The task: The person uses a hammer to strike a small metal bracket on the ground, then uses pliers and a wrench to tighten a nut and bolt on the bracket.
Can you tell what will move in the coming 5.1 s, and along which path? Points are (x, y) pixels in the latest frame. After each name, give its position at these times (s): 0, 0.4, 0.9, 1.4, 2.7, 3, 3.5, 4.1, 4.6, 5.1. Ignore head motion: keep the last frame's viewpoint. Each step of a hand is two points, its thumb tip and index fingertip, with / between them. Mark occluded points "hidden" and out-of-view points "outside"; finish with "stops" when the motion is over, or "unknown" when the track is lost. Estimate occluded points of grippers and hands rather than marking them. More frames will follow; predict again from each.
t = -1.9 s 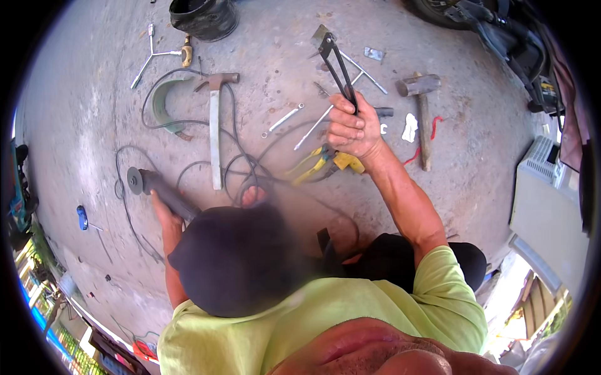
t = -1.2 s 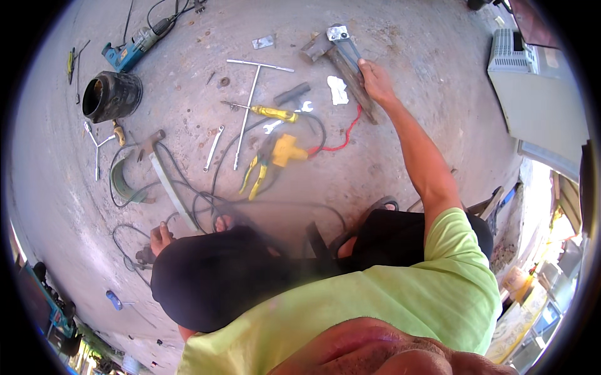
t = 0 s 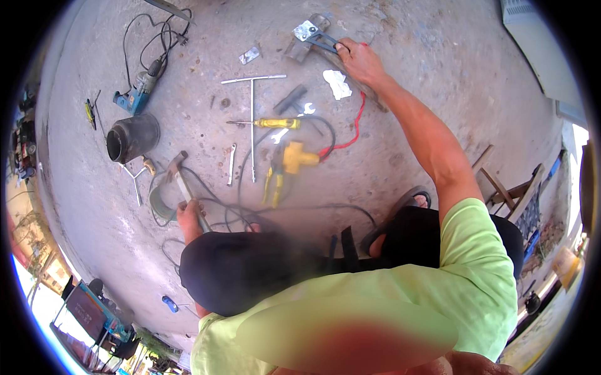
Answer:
claw hammer with pale handle: (185, 189) (198, 118) (271, 72) (267, 68) (268, 66) (267, 66) (257, 49) (264, 59) (256, 49) (252, 56)
left hand: (194, 197)/(193, 200) (212, 145)/(195, 131) (272, 89)/(262, 85) (269, 85)/(257, 82) (264, 79)/(257, 94) (261, 81)/(255, 89) (254, 70)/(256, 79) (259, 71)/(254, 88) (250, 65)/(256, 77) (251, 73)/(256, 85)
right hand: (340, 47)/(341, 48) (341, 47)/(345, 51) (336, 51)/(342, 51) (336, 49)/(341, 50) (336, 51)/(341, 52) (328, 46)/(329, 34) (321, 48)/(320, 31) stops

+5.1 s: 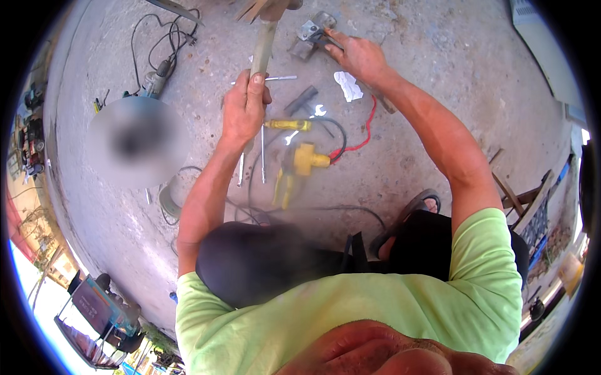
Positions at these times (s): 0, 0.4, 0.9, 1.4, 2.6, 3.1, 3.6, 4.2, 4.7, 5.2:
claw hammer with pale handle: (261, 58) (263, 59) (273, 69) (273, 61) (258, 58) (265, 61) (271, 72) (262, 62) (269, 72) (267, 62)
left hand: (260, 75)/(266, 87) (264, 75)/(267, 87) (273, 78)/(265, 89) (268, 73)/(266, 84) (260, 74)/(267, 86) (267, 78)/(270, 89) (268, 82)/(267, 92) (263, 78)/(264, 90) stops

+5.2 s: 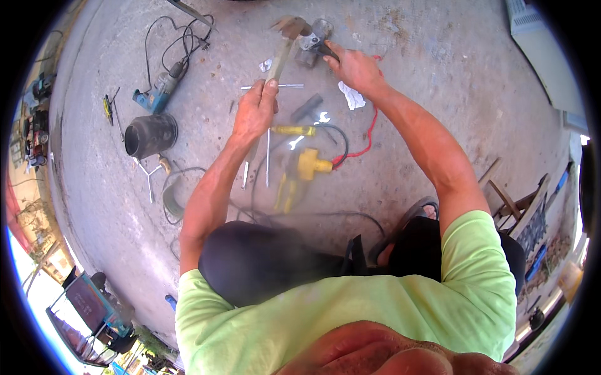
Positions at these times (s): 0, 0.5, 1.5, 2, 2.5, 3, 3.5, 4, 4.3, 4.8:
claw hammer with pale handle: (276, 69) (259, 81) (267, 60) (280, 70) (278, 60) (274, 60) (276, 71) (280, 69) (274, 77) (279, 69)
black bracket with bolted metal plate: (321, 48) (321, 48) (312, 51) stops
left hand: (273, 83)/(273, 97) (257, 92)/(267, 105) (270, 74)/(267, 83) (278, 80)/(271, 90) (274, 74)/(273, 88) (271, 75)/(273, 88) (271, 82)/(270, 93) stops
right hand: (327, 60)/(328, 43) (326, 59)/(328, 43) (316, 62)/(319, 43) stops

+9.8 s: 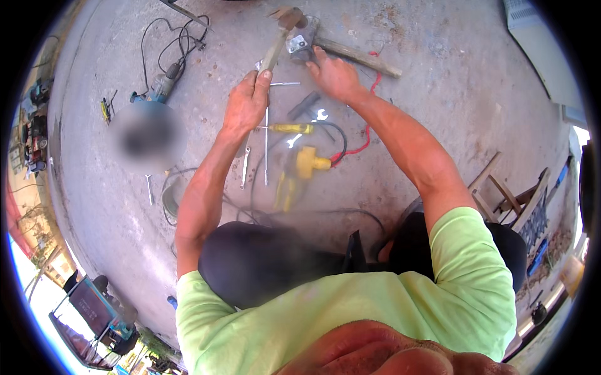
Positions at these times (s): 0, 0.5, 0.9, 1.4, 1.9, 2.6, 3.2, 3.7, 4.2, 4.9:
claw hammer with pale handle: (269, 60) (268, 60) (262, 63) (266, 73) (266, 70) (267, 68) (266, 73) (230, 160) (248, 174) (248, 174)
black bracket with bolted metal plate: (307, 52) (306, 52) (304, 51) (304, 54) (305, 52) (305, 53) (304, 53) (279, 64) (195, 134) (189, 156)
left hand: (265, 74)/(262, 89) (267, 75)/(265, 90) (263, 75)/(263, 88) (263, 83)/(258, 94) (264, 85)/(260, 97) (267, 81)/(259, 91) (263, 84)/(258, 95) (238, 161)/(244, 167) (258, 183)/(255, 184) (259, 187)/(256, 188)
right hand: (310, 66)/(318, 52) (308, 65)/(317, 51) (308, 65)/(316, 51) (308, 65)/(316, 51) (308, 65)/(317, 51) (309, 67)/(317, 52) (308, 67)/(316, 53) (286, 78)/(293, 64) (208, 148)/(205, 125) (207, 172)/(197, 145)

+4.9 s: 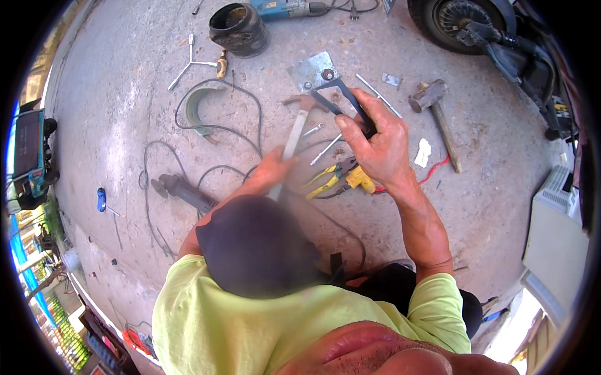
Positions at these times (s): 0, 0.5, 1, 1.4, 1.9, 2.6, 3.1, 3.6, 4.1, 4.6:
claw hammer with pale handle: (292, 141) (293, 140) (294, 140) (294, 140) (289, 139) (280, 137) (321, 109) (405, 88) (412, 86) (417, 72)
black bracket with bolted metal plate: (335, 92) (334, 93) (332, 92) (354, 99) (378, 89) (422, 104) (422, 102) stops
left hand: (294, 158)/(287, 157) (294, 158)/(288, 155) (296, 158)/(289, 156) (297, 158)/(290, 155) (288, 154)/(287, 156) (275, 153)/(280, 158) (312, 135)/(307, 136) (392, 99)/(383, 90) (405, 93)/(387, 87) (408, 87)/(389, 83)
right hand: (341, 121)/(350, 93) (342, 121)/(345, 100) (349, 117)/(334, 110) (378, 107)/(334, 122) (387, 107)/(374, 93) (424, 114)/(414, 118) (427, 108)/(417, 123) (429, 109)/(420, 117) stops

